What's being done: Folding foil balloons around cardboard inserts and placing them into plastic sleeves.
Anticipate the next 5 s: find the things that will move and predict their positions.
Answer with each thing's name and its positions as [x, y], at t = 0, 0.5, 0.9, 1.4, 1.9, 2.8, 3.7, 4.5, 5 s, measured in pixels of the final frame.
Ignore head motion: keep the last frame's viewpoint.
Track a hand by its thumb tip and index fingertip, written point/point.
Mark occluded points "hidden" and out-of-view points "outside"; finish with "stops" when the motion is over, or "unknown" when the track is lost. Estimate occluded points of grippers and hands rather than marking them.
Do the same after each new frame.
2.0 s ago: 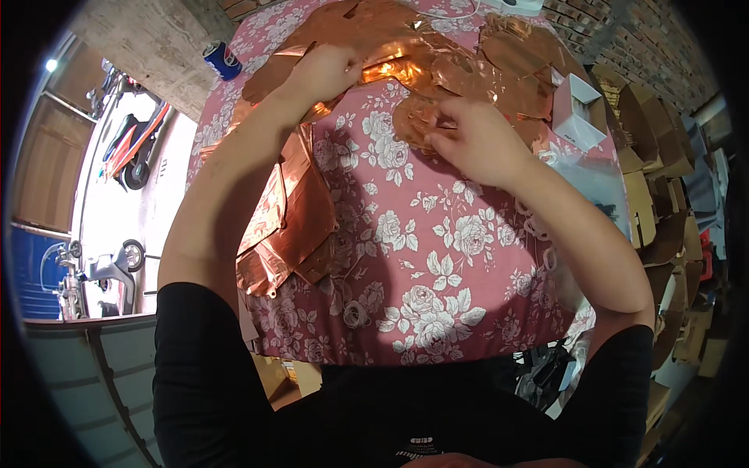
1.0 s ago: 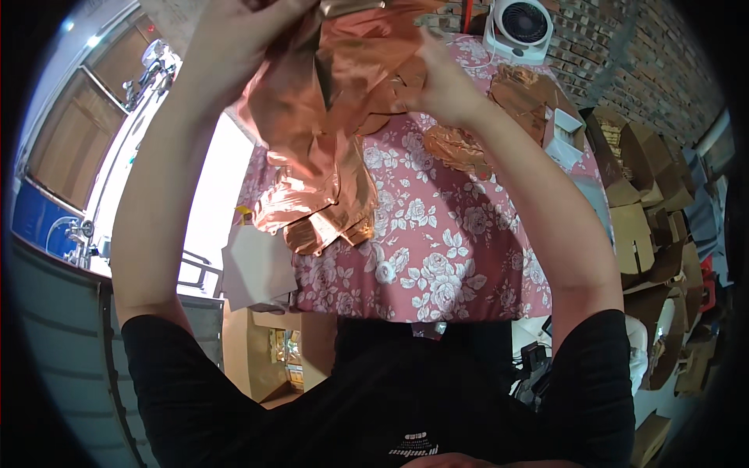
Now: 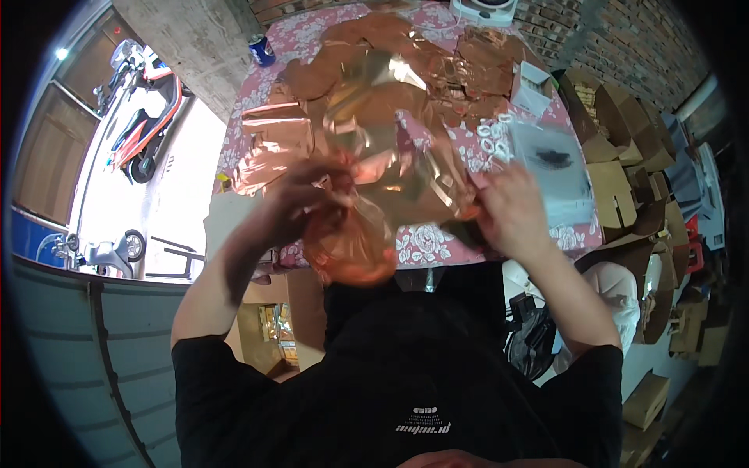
large curved copper foil balloon: [386, 175] [390, 175] [411, 170] [418, 166] [417, 154] stops
left hand: [332, 201]/[343, 185] [333, 196]/[354, 175] [379, 196]/[386, 170] [392, 151]/[397, 138] [456, 89]/[461, 79] [458, 59]/[449, 62] [448, 31]/[446, 26] [419, 25]/[415, 21] [428, 75]/[435, 62]
right hand: [483, 203]/[484, 189] [469, 214]/[475, 197] [501, 210]/[496, 199] [470, 201]/[477, 189] [481, 115]/[483, 108] [485, 85]/[489, 75] [480, 88]/[483, 85] [505, 22]/[504, 17] outside

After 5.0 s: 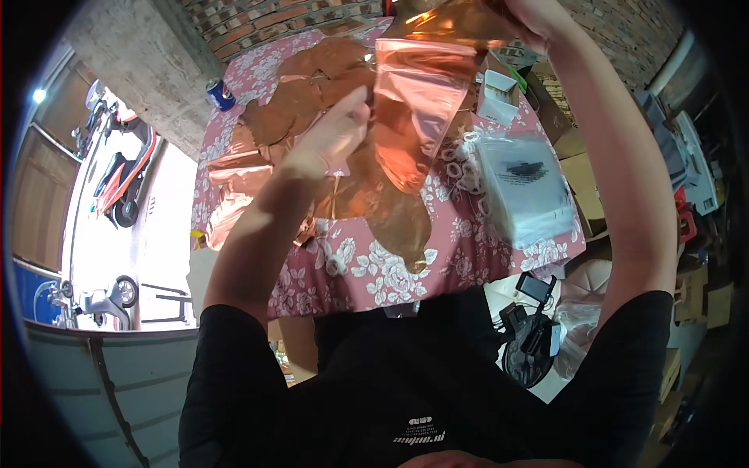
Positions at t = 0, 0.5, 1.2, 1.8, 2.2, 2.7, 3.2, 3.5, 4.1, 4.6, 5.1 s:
large curved copper foil balloon: [369, 197] [369, 197] [369, 197] [369, 197] [369, 197] [321, 194] [320, 196] [319, 199] [324, 209] [331, 210] [333, 213]
rounded copper foil balloon: [427, 82] [396, 137] [365, 202] [367, 186] [367, 189] [374, 197] [375, 199] [375, 199] [380, 201] [387, 200] hidden
left hand: [381, 108]/[389, 90] [316, 149]/[313, 135] [310, 130]/[317, 122] [335, 117]/[349, 108] [306, 194]/[300, 185] [331, 208]/[326, 190] [326, 206]/[320, 200] [326, 205]/[318, 195] [326, 210]/[319, 197] [331, 216]/[328, 201] [328, 219]/[326, 203]
right hand: outside [489, 112]/[480, 105] [402, 276]/[400, 269] [398, 263]/[386, 267] [403, 301]/[410, 272] [409, 297]/[416, 253] [400, 296]/[407, 252] [402, 297]/[406, 253] [412, 280]/[416, 239] [410, 275]/[408, 237] unknown

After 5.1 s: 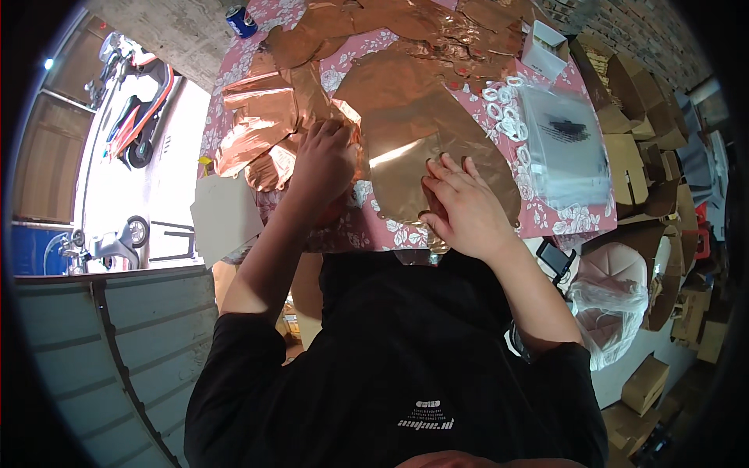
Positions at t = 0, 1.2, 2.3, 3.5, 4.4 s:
large curved copper foil balloon: [357, 138] [327, 177] stops
scalloped copper foil balloon: [269, 123] [252, 153] [120, 81] hidden [390, 221]
left hand: [351, 147]/[350, 130] [259, 148]/[253, 146] unknown

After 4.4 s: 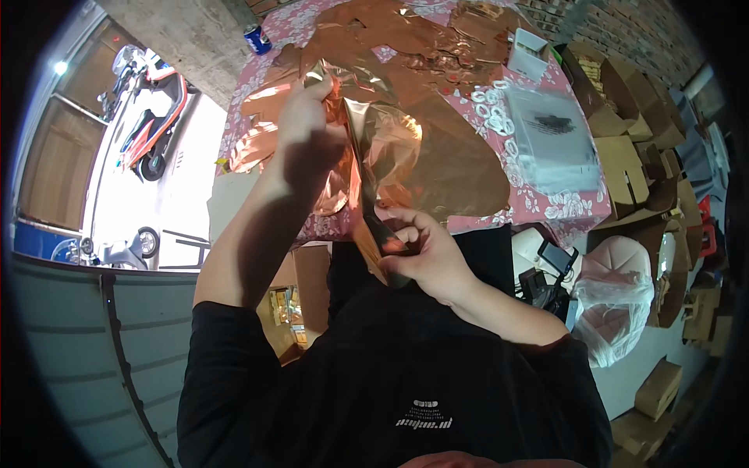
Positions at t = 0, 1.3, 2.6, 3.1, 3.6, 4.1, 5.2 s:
large curved copper foil balloon: [330, 193] [330, 193] [330, 193] [330, 193] [330, 193] [330, 193] [355, 136]
rounded copper foil balloon: [454, 158] [454, 158] [454, 158] [454, 158] [454, 158] [454, 158] [384, 88]
scalloped copper foil balloon: [374, 158] [421, 158] [433, 165] [435, 166] [435, 166] [434, 167] [418, 177]
left hand: [324, 86]/[329, 80] [376, 83]/[366, 73] [390, 101]/[376, 66] [411, 170]/[404, 106] unknown
right hand: [381, 264]/[386, 215] [471, 204]/[483, 178] [494, 181]/[511, 161] [480, 163]/[500, 147] [480, 167]/[493, 161] [474, 145]/[482, 137] [431, 164]/[429, 133]

